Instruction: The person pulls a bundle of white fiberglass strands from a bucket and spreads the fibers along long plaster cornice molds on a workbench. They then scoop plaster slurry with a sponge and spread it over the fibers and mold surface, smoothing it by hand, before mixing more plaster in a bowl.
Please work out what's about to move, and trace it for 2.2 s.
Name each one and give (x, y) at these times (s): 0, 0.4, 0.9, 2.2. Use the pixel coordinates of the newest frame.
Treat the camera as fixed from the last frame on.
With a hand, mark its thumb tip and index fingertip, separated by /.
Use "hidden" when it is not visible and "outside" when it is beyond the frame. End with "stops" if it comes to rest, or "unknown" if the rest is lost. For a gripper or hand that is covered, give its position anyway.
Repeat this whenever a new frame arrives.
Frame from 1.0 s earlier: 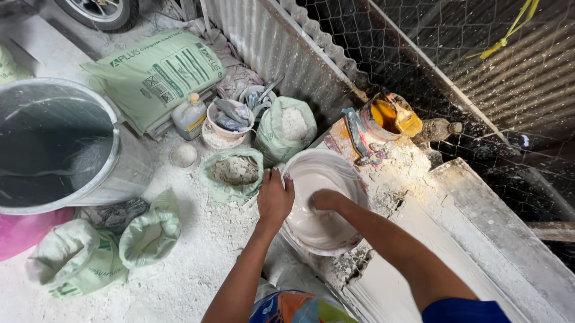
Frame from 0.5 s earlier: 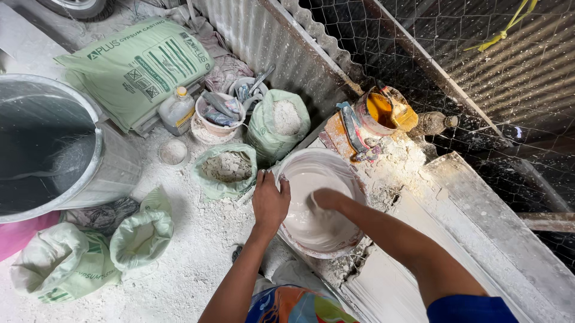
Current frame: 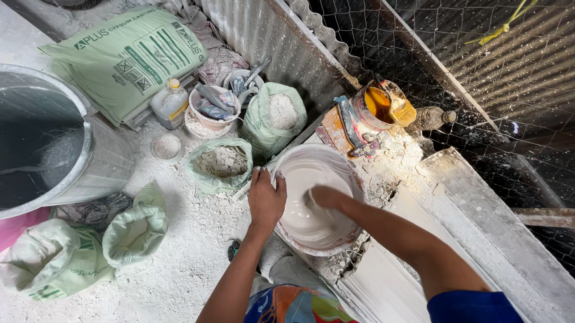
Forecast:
right hand: (311, 205)/(312, 205) (300, 231)/(300, 232) (323, 213)/(323, 213) (293, 215)/(294, 214)

